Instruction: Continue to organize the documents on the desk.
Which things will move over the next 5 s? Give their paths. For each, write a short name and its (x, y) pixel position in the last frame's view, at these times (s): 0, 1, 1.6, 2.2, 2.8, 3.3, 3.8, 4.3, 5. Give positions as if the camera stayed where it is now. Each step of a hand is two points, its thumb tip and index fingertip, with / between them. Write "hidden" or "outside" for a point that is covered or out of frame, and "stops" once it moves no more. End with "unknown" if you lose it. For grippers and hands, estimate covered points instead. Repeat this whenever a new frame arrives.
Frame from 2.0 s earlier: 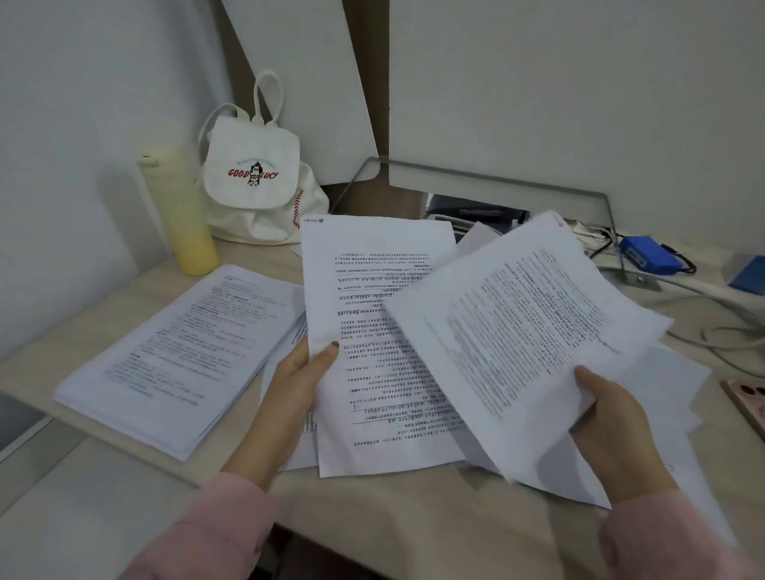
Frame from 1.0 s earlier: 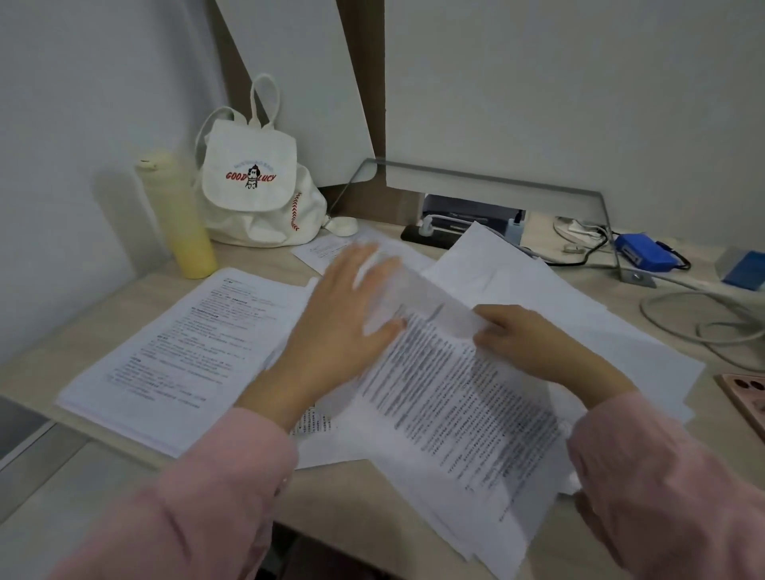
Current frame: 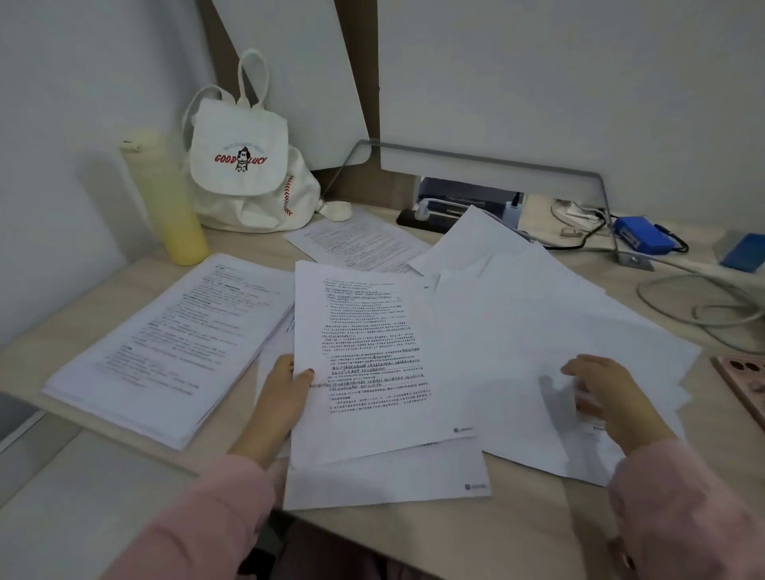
stack of printed papers: (380, 383) (363, 407) (364, 397) (382, 403) (386, 398) (383, 397) (362, 430) (358, 386) (363, 398)
printed sheet with dense text: (373, 359) (371, 404) (380, 388) hidden hidden hidden hidden hidden hidden
printed sheet with text boxes: (538, 383) (422, 338) (396, 307) (410, 404) (395, 399) (390, 410) (353, 462) (347, 346) hidden
printed text sheet: (598, 329) (598, 329) (598, 329) (598, 329) (583, 322) (458, 290) (451, 405) (442, 411) (380, 396)
left hand: (309, 365)/(311, 358) (312, 368)/(311, 340) (308, 361)/(314, 344) (341, 373)/(322, 345) (319, 373)/(314, 334) (332, 375)/(320, 338) (321, 364)/(317, 337) (316, 357)/(317, 335) (325, 381)/(316, 334)
right hand: (561, 371)/(564, 368) (443, 403)/(422, 368) (474, 346)/(452, 346) (454, 344)/(448, 320) (570, 352)/(560, 351) (519, 288)/(498, 278) (514, 340)/(495, 340) (451, 303)/(441, 312) (454, 328)/(462, 303)

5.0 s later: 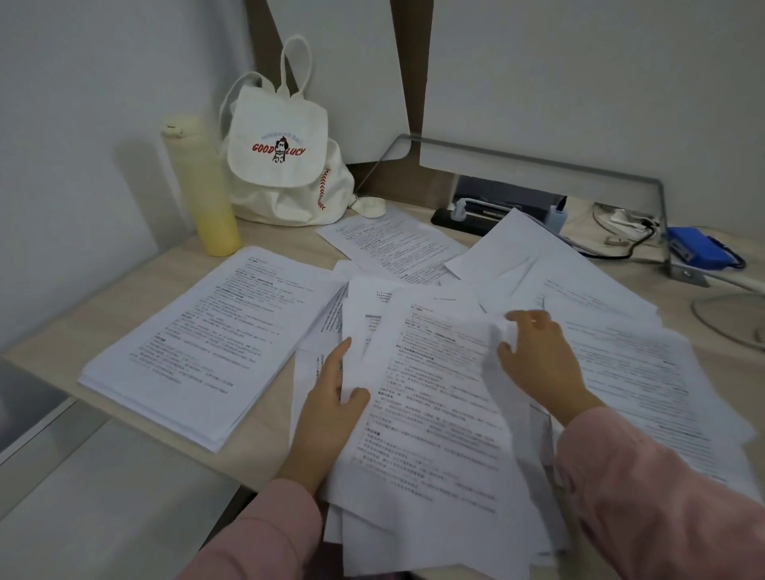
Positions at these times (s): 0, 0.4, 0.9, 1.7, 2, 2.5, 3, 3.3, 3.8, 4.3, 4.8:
stack of printed papers: (430, 419) (442, 426) (442, 420) (446, 428) (465, 442) (503, 553) stops
printed text sheet: (436, 413) (434, 418) (435, 406) (442, 414) (458, 428) (498, 542) (498, 542) (498, 542) hidden hidden hidden
few printed text sheets: (639, 389) (655, 411) (632, 382) (627, 377) (597, 328) (476, 359) (438, 348) (472, 304) (468, 393) (477, 411) (483, 414)
left hand: (364, 388)/(356, 337) (355, 378)/(358, 342) (349, 376)/(353, 340) (352, 378)/(359, 347) (361, 397)/(374, 366) (323, 307)/(364, 324) (364, 375)/(367, 351) (390, 382)/(391, 346) (361, 352)/(372, 331) (352, 379)/(356, 361) (360, 439)/(348, 466)
right hand: (501, 339)/(508, 312) (550, 377)/(564, 352) (567, 360)/(560, 341) (552, 381)/(552, 394) (625, 347)/(608, 352) (560, 388)/(544, 397) (571, 389)/(575, 366) (531, 360)/(523, 344) (551, 366)/(541, 349) (565, 405)/(555, 404) (574, 423)/(554, 420)

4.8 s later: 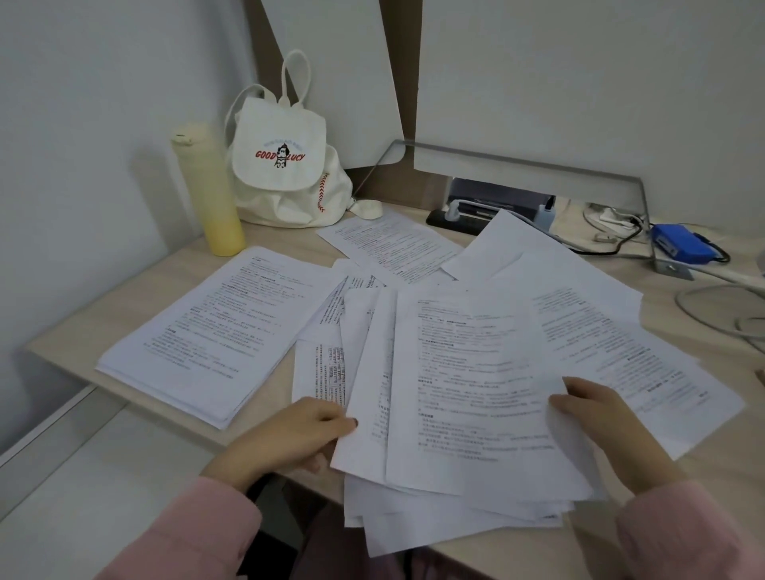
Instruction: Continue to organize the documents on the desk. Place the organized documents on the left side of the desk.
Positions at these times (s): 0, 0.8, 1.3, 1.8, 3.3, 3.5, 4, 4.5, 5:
stack of printed papers: (436, 517) (435, 415) (465, 251) (462, 288) (235, 314) (227, 324) (228, 328) (218, 326) (218, 326)
few printed text sheets: (466, 389) (434, 396) hidden hidden hidden hidden hidden hidden hidden
left hand: (355, 417)/(344, 440) (376, 390)/(383, 378) (382, 255)/(371, 222) (385, 310)/(387, 273) (103, 349)/(86, 332) (111, 361)/(92, 341) (120, 371)/(94, 346) (293, 346)/(290, 317) (497, 352)/(478, 321)
right hand: (554, 401)/(536, 399) (500, 403)/(486, 389) (537, 284)/(532, 256) (528, 320)/(516, 295) (282, 333)/(270, 327) (277, 340)/(267, 336) (276, 340)/(283, 328) (490, 355)/(479, 345) (597, 405)/(595, 389)

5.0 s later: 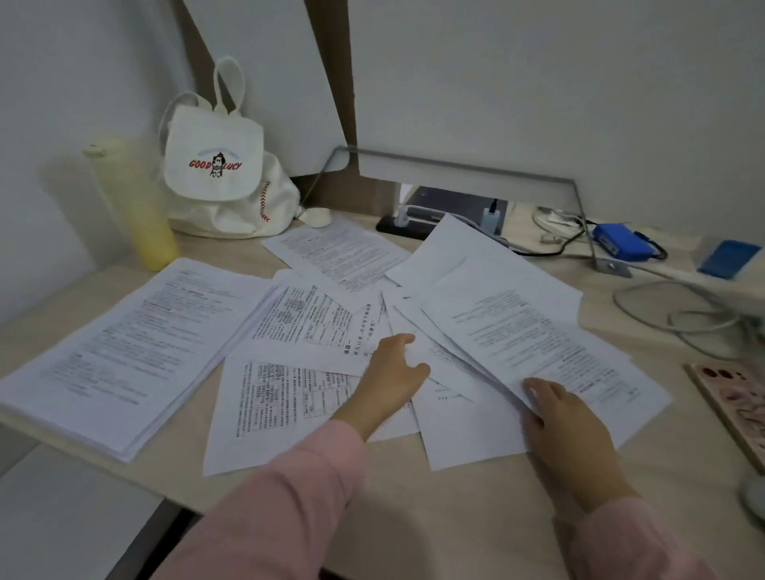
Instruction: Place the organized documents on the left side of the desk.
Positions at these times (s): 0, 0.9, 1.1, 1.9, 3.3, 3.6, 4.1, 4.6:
second stack of printed papers: (544, 353) (374, 406) (336, 466) (316, 392) (307, 407) (304, 405) (308, 388) (318, 378)
printed text sheet: hidden (437, 329) (421, 384) (347, 366) hidden hidden hidden hidden
printed text sheet: hidden hidden hidden (540, 278) (376, 406) (365, 413) (353, 396) (356, 392)
printed sheet with text boxes: hidden hidden hidden hidden (503, 413) (503, 413) (495, 405) (494, 395)
left hand: (428, 360)/(413, 329) (314, 432)/(325, 402) (286, 384)/(311, 385) (286, 404)/(291, 384) (302, 410)/(310, 389) (288, 397)/(304, 393) (277, 392)/(294, 386) (282, 399)/(296, 387)
right hand: (528, 409)/(528, 392) (511, 401)/(489, 396) (519, 418)/(487, 425) (606, 380)/(581, 374) (446, 348)/(467, 321) (452, 362)/(465, 333) (442, 367)/(462, 337) (456, 343)/(469, 337)

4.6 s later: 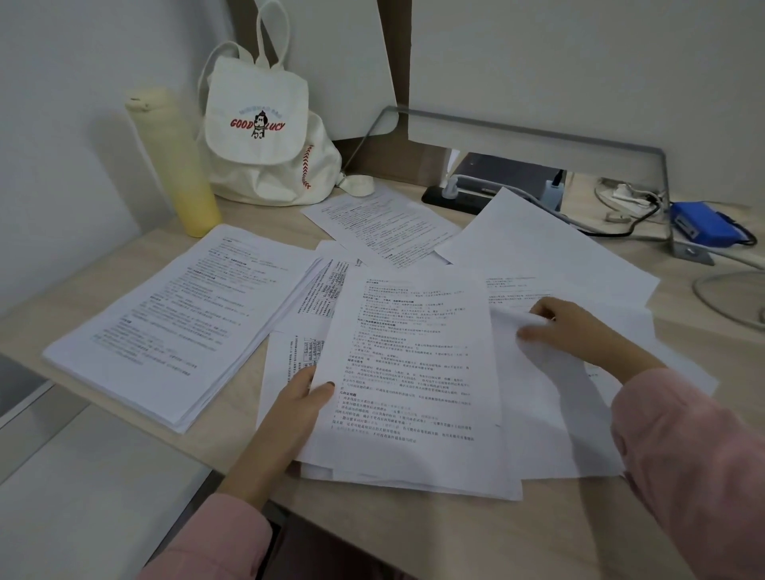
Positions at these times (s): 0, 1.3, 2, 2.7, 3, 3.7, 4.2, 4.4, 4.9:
second stack of printed papers: (409, 377) (386, 437) (410, 447) (411, 400) (411, 399) (411, 404) (416, 423) (415, 406) (409, 407)
printed text sheet: (409, 377) (386, 435) (410, 444) hidden hidden hidden hidden hidden hidden
printed sheet with text boxes: (556, 389) (399, 348) (430, 341) (410, 394) (411, 393) (408, 399) hidden hidden hidden
printed sheet with text boxes: (526, 291) (526, 291) (526, 291) (526, 291) (556, 357) (624, 192) (453, 383) (416, 408) (410, 409)
printed text sheet: hidden (685, 439) (685, 439) (685, 439) (685, 439) (685, 439) (685, 439) (685, 439) (645, 413)
left hand: (332, 380)/(346, 367) (333, 360)/(342, 360) (344, 371)/(339, 349) (340, 389)/(340, 361) (341, 387)/(343, 363) (341, 386)/(344, 364) (329, 351)/(339, 349) (346, 384)/(346, 362) (330, 386)/(336, 358)
right hand: (515, 330)/(530, 324) (465, 428)/(455, 440) (482, 383)/(465, 363) (525, 340)/(530, 319) (586, 376)/(634, 357) (729, 257)/(707, 244) (537, 377)/(527, 375) (517, 382)/(510, 371) (572, 390)/(557, 383)

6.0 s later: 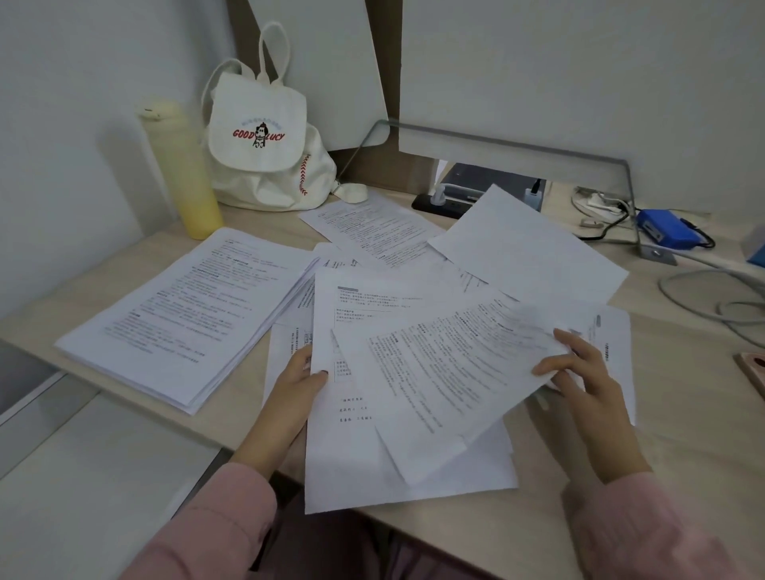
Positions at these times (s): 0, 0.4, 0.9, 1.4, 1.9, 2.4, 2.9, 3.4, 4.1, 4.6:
second stack of printed papers: (388, 407) (381, 431) (406, 412) (421, 406) (416, 398) (412, 395) (414, 422) (415, 403) (417, 198) (417, 247)
printed sheet with text boxes: (359, 359) (358, 314) (343, 308) hidden hidden hidden hidden hidden hidden hidden
printed text sheet: (448, 365) (439, 374) (413, 364) (406, 382) (400, 367) (408, 375) (407, 437) hidden hidden hidden
printed sheet with text boxes: (526, 251) (526, 251) (526, 251) (526, 251) (521, 254) (488, 246) (471, 285) (407, 397) (404, 187) (391, 241)
left hand: (329, 372)/(334, 343) (334, 366)/(342, 347) (346, 380)/(346, 357) (348, 370)/(346, 355) (338, 371)/(344, 355) (337, 372)/(342, 355) (336, 374)/(345, 360) (353, 374)/(351, 357) (309, 265)/(314, 227) (319, 277)/(320, 241)
right hand: (547, 370)/(531, 377) (546, 342)/(557, 363) (517, 316)/(510, 297) (478, 343)/(479, 300) (561, 322)/(569, 314) (557, 271)/(544, 267) (574, 337)/(559, 327) (497, 438)/(518, 466) (495, 268)/(491, 235) (512, 270)/(500, 242)

